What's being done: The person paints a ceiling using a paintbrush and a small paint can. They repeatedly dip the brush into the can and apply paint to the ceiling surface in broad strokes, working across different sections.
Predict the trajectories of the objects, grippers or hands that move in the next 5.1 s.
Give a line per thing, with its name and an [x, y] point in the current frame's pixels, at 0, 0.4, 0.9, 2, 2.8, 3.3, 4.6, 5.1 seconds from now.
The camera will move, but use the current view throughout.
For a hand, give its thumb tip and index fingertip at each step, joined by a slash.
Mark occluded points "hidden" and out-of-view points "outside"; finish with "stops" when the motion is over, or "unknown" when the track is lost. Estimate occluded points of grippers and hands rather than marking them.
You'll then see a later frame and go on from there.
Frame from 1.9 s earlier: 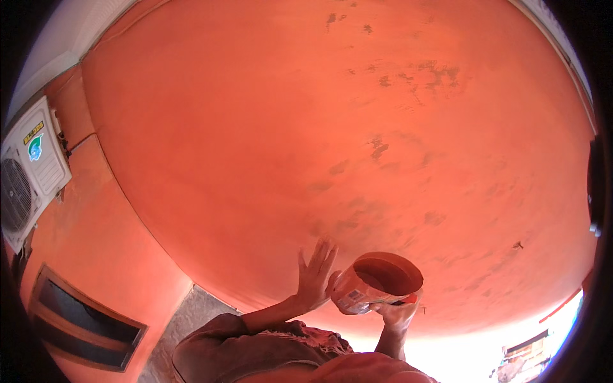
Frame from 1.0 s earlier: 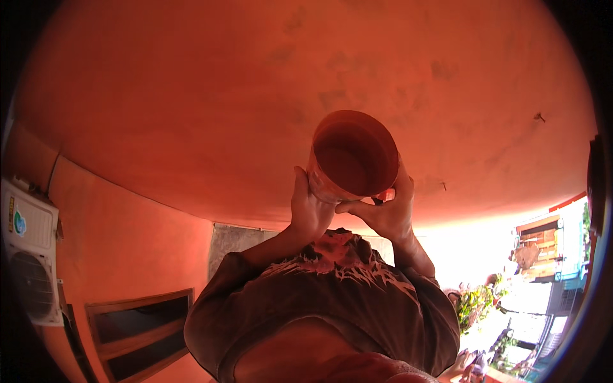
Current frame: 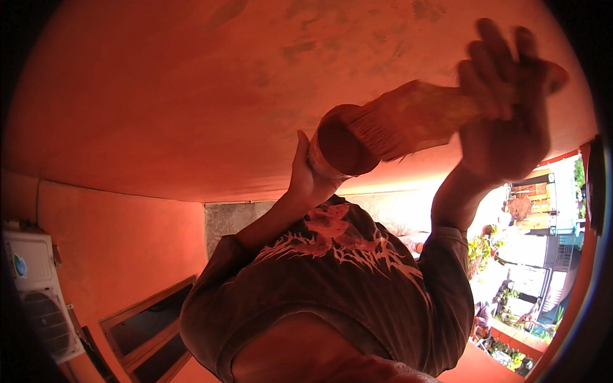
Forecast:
small paint can: [343, 143] [345, 143] [338, 148] [331, 154] [350, 141] [346, 146] [336, 144] [323, 142]
paintbrush with red-tipped handle: [455, 108] [396, 108] [390, 121] [355, 138] [384, 134] [385, 120] [394, 125] [364, 116]
left hand: [297, 129]/[338, 122] [298, 128]/[338, 123] [296, 132]/[330, 121] [297, 134]/[328, 124] [311, 131]/[343, 128] [305, 133]/[336, 128] [291, 140]/[323, 130] [285, 140]/[304, 124]
right hand: [546, 75]/[521, 34] [409, 70]/[381, 69] [387, 125]/[392, 113] [344, 148]/[354, 138] [377, 136]/[388, 131] [395, 103]/[397, 105] [401, 111]/[409, 118] [382, 92]/[379, 98]

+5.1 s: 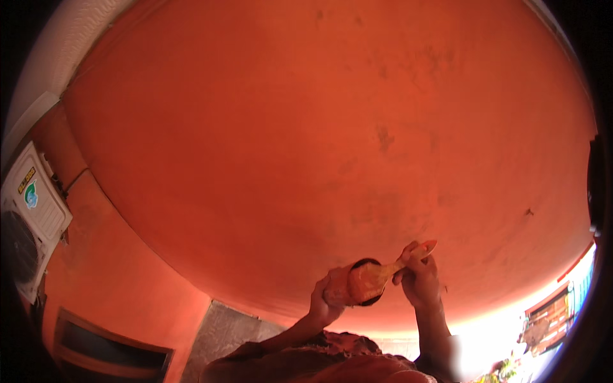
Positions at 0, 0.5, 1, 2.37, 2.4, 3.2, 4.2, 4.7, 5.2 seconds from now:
small paint can: [352, 284] [345, 284] [356, 269] [348, 269] [349, 268] [350, 280] [332, 261] stops
paintbrush with red-tipped handle: [391, 269] [385, 273] [410, 252] [371, 263] [372, 263] [387, 264] outside outside hidden
left hand: [324, 276]/[342, 267] [313, 276]/[337, 269] [321, 265]/[346, 259] [313, 265]/[338, 257] [315, 265]/[339, 257] [317, 274]/[337, 271] [305, 261]/[335, 251] [308, 258]/[339, 251] [312, 256]/[342, 252]
right hand: [407, 253]/[404, 256] [387, 271]/[386, 267] [420, 243]/[423, 243] [367, 258]/[365, 252] [369, 258]/[366, 252] [387, 263]/[389, 260] outside outside unknown

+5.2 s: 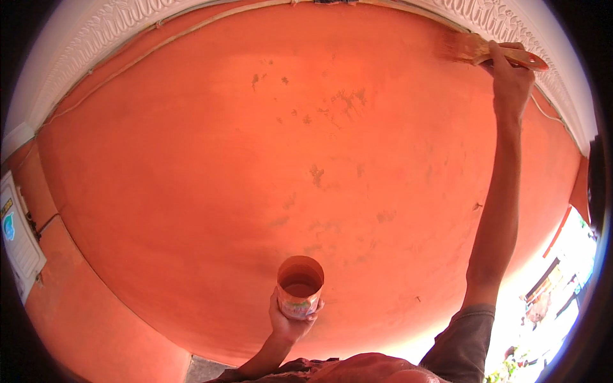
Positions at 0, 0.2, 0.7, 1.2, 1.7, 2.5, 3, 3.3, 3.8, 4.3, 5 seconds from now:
small paint can: [300, 286] [302, 286] [295, 289] [298, 285] [299, 287] [296, 281] [292, 276] [295, 277] [292, 280] [294, 280] [296, 287]
paintbrush with red-tipped handle: [490, 53] [522, 65] [318, 4] outside [524, 69] [370, 17] [523, 59] [484, 50] [371, 53] [436, 42] [412, 63]
left hand: [277, 287]/[304, 279] [279, 286]/[307, 278] [273, 290]/[300, 283] [276, 286]/[306, 280] [277, 286]/[307, 281] [275, 279]/[306, 278] [274, 274]/[305, 275] [278, 275]/[308, 274] [273, 276]/[304, 275] [270, 272]/[307, 276] [273, 280]/[307, 283]
right hand: [491, 42]/[492, 45] [519, 55]/[522, 62] [327, 8]/[330, 3] outside [522, 61]/[526, 71] [366, 2]/[374, 18] [525, 53]/[531, 67] [481, 44]/[482, 40] [373, 66]/[365, 63] [429, 51]/[421, 39] [404, 60]/[415, 62]

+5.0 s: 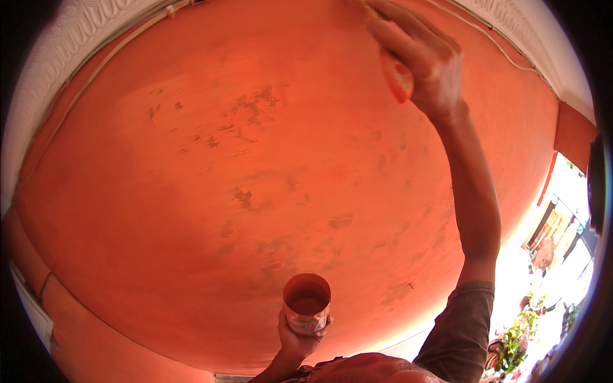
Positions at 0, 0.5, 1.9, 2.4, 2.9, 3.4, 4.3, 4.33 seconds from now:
paintbrush with red-tipped handle: [385, 43] [298, 56] [418, 4] [376, 5] [493, 26] [238, 6] [493, 53] [485, 53]
right hand: [373, 41]/[388, 41] [303, 64]/[280, 60] outside outside [485, 21]/[494, 33] outside [487, 51]/[489, 47] [481, 52]/[482, 46]

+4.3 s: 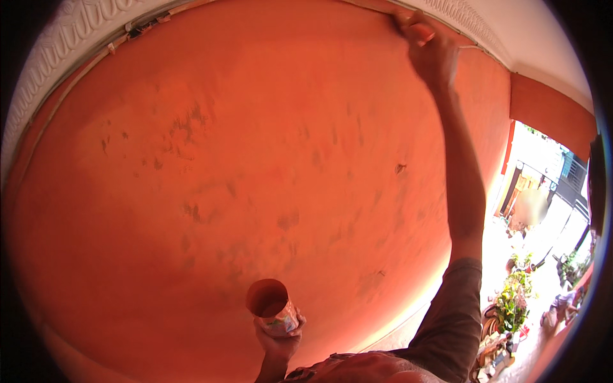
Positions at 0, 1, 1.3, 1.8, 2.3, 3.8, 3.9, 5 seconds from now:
small paint can: [272, 306] [268, 306] [266, 306] [266, 309] [266, 308] [272, 309] [272, 309] [304, 308]
paintbrush with red-tipped handle: [413, 28] [446, 49] [413, 44] [443, 54] [384, 28] [299, 73] [295, 74] [175, 146]
left hand: [255, 313]/[284, 302] [249, 307]/[283, 302] [251, 307]/[283, 305] [251, 311]/[282, 306] [251, 311]/[285, 307] [256, 314]/[288, 307] [257, 314]/[288, 308] [284, 315]/[304, 301]
right hand: [408, 27]/[409, 22] [450, 41]/[453, 45] [400, 22]/[402, 29] [429, 31]/[438, 41] [382, 11]/[390, 17] [297, 55]/[310, 59] [284, 62]/[299, 63] [168, 154]/[159, 141]

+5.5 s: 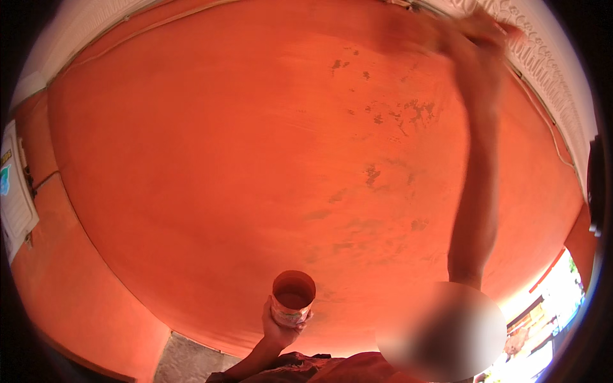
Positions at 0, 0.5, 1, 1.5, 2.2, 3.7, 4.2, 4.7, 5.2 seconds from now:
small paint can: [292, 298] [306, 297] [285, 294] [299, 299] [291, 315] [299, 317] [309, 311] [314, 307] [309, 309]
paintbrush with red-tipped handle: [445, 34] outside [413, 51] [539, 219] [345, 289] [328, 296] [345, 307] [347, 306] [356, 279]
left hand: [268, 295]/[298, 291] [281, 294]/[307, 289] [266, 291]/[295, 291] [276, 295]/[307, 292] [256, 302]/[286, 292] [265, 304]/[296, 293] [279, 304]/[306, 295] [283, 302]/[307, 296] [273, 303]/[301, 299]
right hand: [445, 22]/[448, 32] [377, 16]/[377, 7] [425, 51]/[419, 41] [537, 229]/[542, 221] [339, 291]/[345, 282] [318, 303]/[327, 295] [338, 307]/[333, 299] [342, 309]/[337, 303] [344, 282]/[351, 278]

